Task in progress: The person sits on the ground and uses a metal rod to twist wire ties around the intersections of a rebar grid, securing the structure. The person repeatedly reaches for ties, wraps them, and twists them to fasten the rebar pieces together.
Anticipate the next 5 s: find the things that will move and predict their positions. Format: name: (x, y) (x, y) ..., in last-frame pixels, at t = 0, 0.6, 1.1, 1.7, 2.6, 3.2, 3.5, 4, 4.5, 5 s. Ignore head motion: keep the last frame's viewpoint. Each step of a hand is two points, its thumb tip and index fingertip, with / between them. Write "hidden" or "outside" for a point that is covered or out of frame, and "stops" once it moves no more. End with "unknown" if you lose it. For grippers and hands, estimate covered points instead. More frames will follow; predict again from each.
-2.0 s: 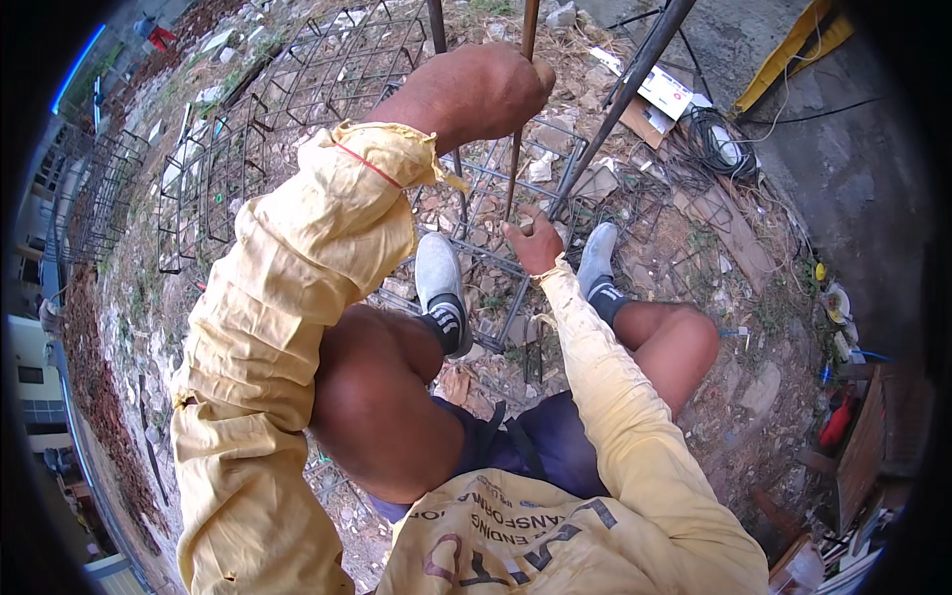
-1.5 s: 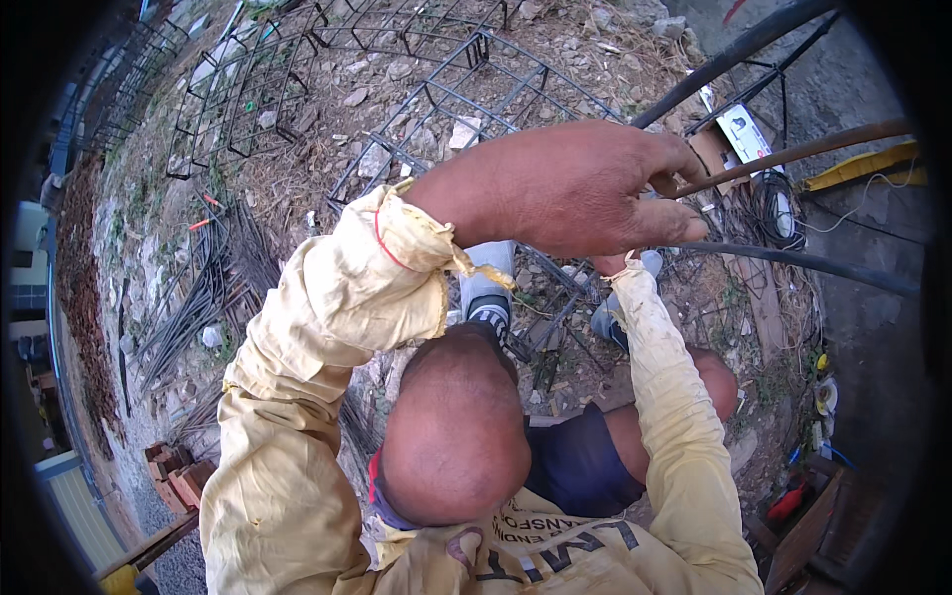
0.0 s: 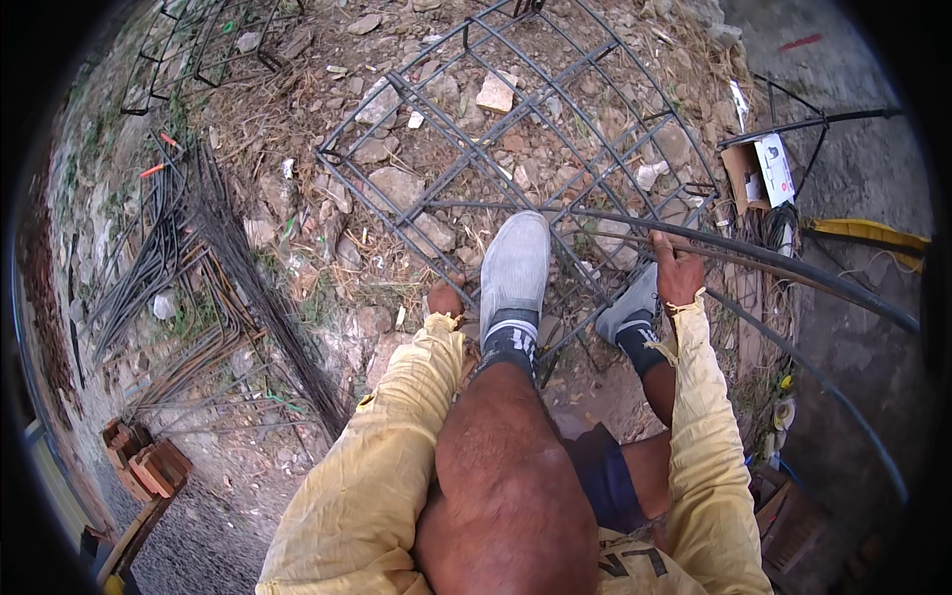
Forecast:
rusty brown rebar rod: (729, 256) (736, 289) (722, 288) (719, 286) (727, 301) (797, 239) (808, 184) (850, 180) (830, 159) (854, 176)
left hand: (461, 274)/(465, 278) (474, 272)/(471, 279) (466, 262)/(467, 274) (465, 262)/(461, 273) (467, 257)/(474, 275) (429, 284)/(426, 277) (752, 406)/(753, 301) (913, 327)/(867, 319) (908, 323)/(861, 314) (913, 314)/(867, 301)
right hand: (658, 234)/(657, 234) (665, 254)/(661, 256) (655, 258)/(653, 260) (647, 264)/(646, 261) (652, 267)/(652, 264) (634, 249)/(633, 245) (626, 240)/(627, 234) (622, 241)/(618, 234) (586, 222)/(586, 213) (618, 233)/(620, 231)

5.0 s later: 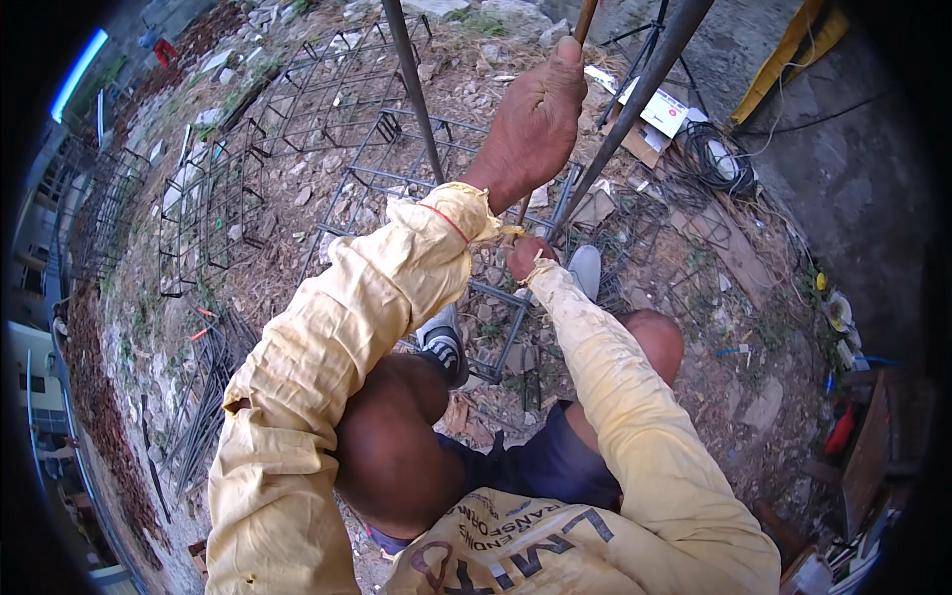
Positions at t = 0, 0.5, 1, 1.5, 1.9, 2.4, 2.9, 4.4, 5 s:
rusty brown rebar rod: (574, 48) (610, 52) (586, 88) (559, 123) (541, 146) (518, 125) (513, 128) (513, 137) (508, 138)
left hand: (574, 51)/(572, 110) (583, 52)/(581, 116) (560, 101)/(543, 108) (422, 267)/(414, 255) (435, 242)/(429, 233) (508, 226)/(494, 183) (525, 194)/(515, 220) (529, 162)/(522, 186) (520, 157)/(513, 175)
right hand: (507, 250)/(514, 248) (507, 249)/(513, 248) (508, 247)/(514, 246) (500, 240)/(508, 240) (506, 246)/(513, 245) (498, 246)/(499, 244) (515, 286)/(519, 264) (543, 307)/(538, 305) (532, 302)/(529, 302)

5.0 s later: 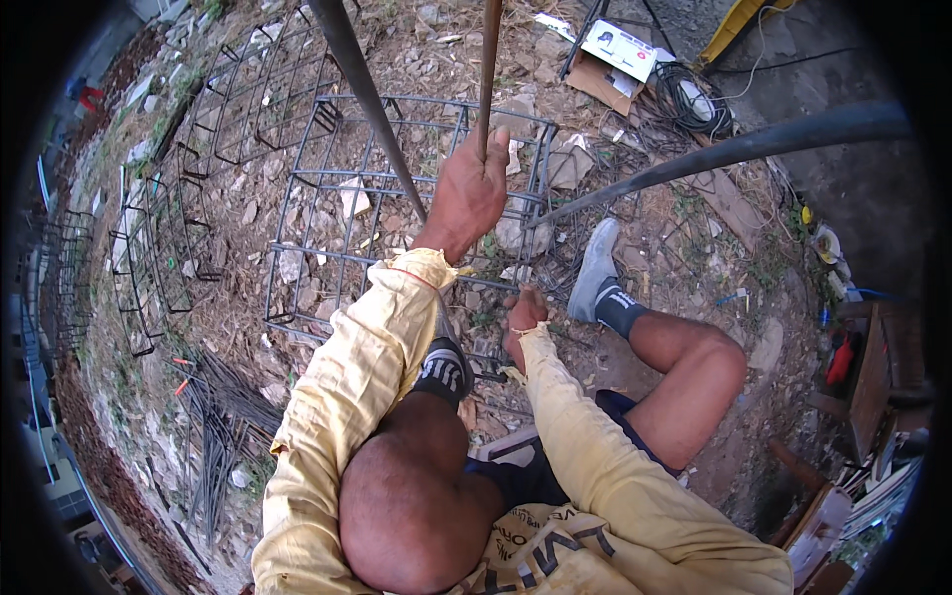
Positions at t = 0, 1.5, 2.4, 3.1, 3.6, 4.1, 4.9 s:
rusty brown rebar rod: (485, 112) (519, 122) (569, 110) (462, 97) (465, 97) (484, 100) (493, 107)
left hand: (505, 135)/(496, 156) (517, 202)/(501, 217) (491, 229)/(475, 248) (488, 212)/(480, 234) (485, 232)/(484, 238) (492, 243)/(479, 253) (483, 251)/(479, 247)
right hand: (526, 285)/(521, 284) (506, 266)/(500, 265) (504, 269)/(496, 268) (506, 270)/(500, 268) (506, 269)/(500, 265) (502, 268)/(496, 265) (498, 266)/(493, 263)

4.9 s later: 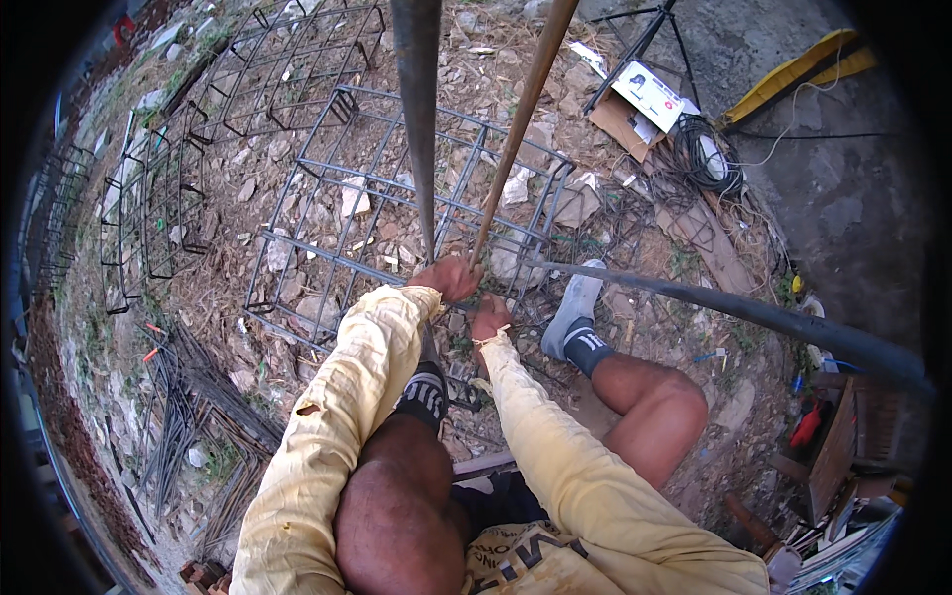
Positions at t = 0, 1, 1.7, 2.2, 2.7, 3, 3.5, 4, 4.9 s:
rusty brown rebar rod: (515, 134) (511, 129) (493, 129) (496, 115) (495, 110) (490, 117) (512, 129) (514, 133) (498, 132)
left hand: (477, 278)/(474, 273) (473, 277)/(473, 271) (469, 278)/(468, 270) (472, 279)/(469, 279) (476, 277)/(472, 280) (469, 283)/(464, 282) (464, 287)/(465, 277) (462, 283)/(466, 270) (457, 284)/(452, 281)
right hand: (489, 295)/(484, 291) (477, 305)/(478, 289) (443, 288)/(441, 284) (428, 274)/(428, 275) (470, 290)/(467, 295) (474, 291)/(472, 297) (480, 282)/(474, 283) (474, 268)/(473, 276) (474, 294)/(477, 285)

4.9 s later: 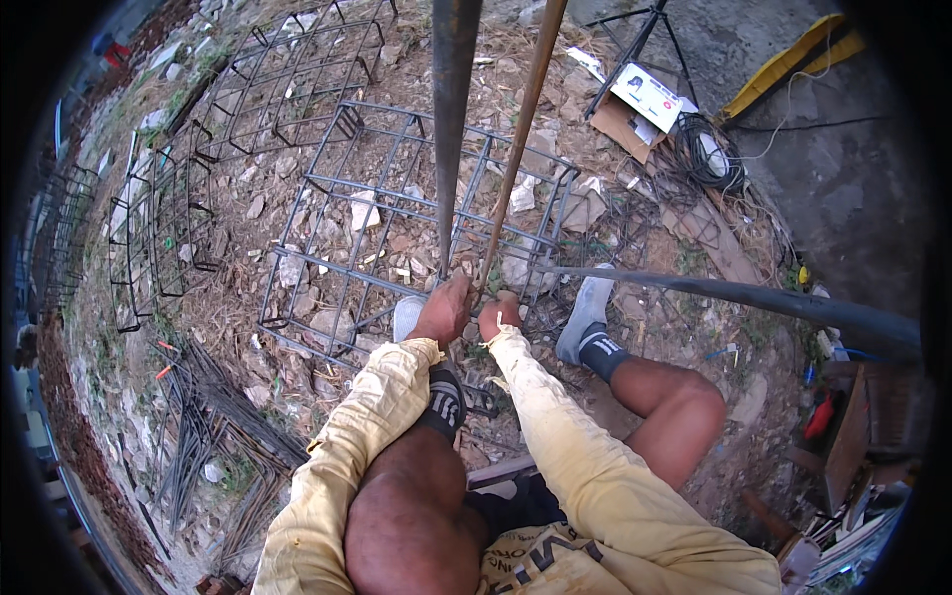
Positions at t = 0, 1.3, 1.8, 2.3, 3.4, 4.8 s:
rusty brown rebar rod: (519, 141) (526, 162) (536, 155) (537, 191) (865, 485) (865, 485)
left hand: (475, 291)/(471, 288) (483, 301)/(489, 302) (488, 297)/(489, 304) (489, 302)/(473, 299) (487, 299)/(476, 301) (459, 340)/(445, 358)
right hand: (492, 301)/(494, 291) (475, 344)/(480, 318) (484, 348)/(484, 325) (474, 343)/(475, 321) outside (514, 394)/(518, 392)

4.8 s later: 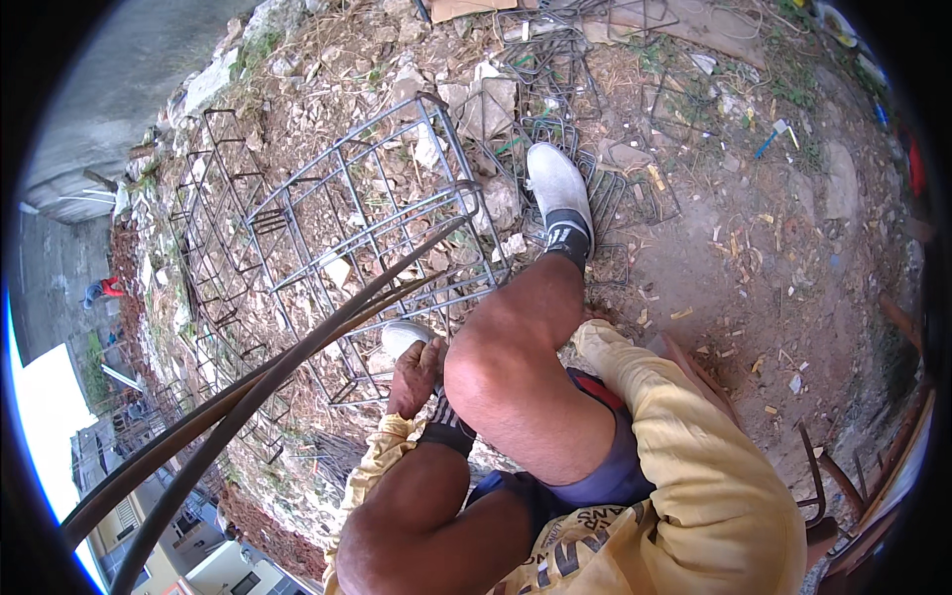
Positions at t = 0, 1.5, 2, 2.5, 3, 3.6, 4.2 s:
rusty brown rebar rod: (305, 354) (219, 284) (198, 277) (199, 303) (197, 296) (210, 287) (218, 299)
metal wire-tying pliers: hidden (710, 364) (521, 301) (469, 294) (476, 295) (490, 285) (474, 307)
left hand: (436, 343)/(440, 361) (191, 374)/(256, 319) (163, 361)/(238, 359) (178, 379)/(244, 362) (175, 371)/(243, 368) (172, 371)/(242, 387) (178, 388)/(249, 387)
right hand: (557, 328)/(565, 319) (727, 413)/(682, 359) (515, 325)/(515, 305) (487, 325)/(485, 299) (488, 322)/(485, 304) (494, 306)/(510, 291) (472, 334)/(494, 310)

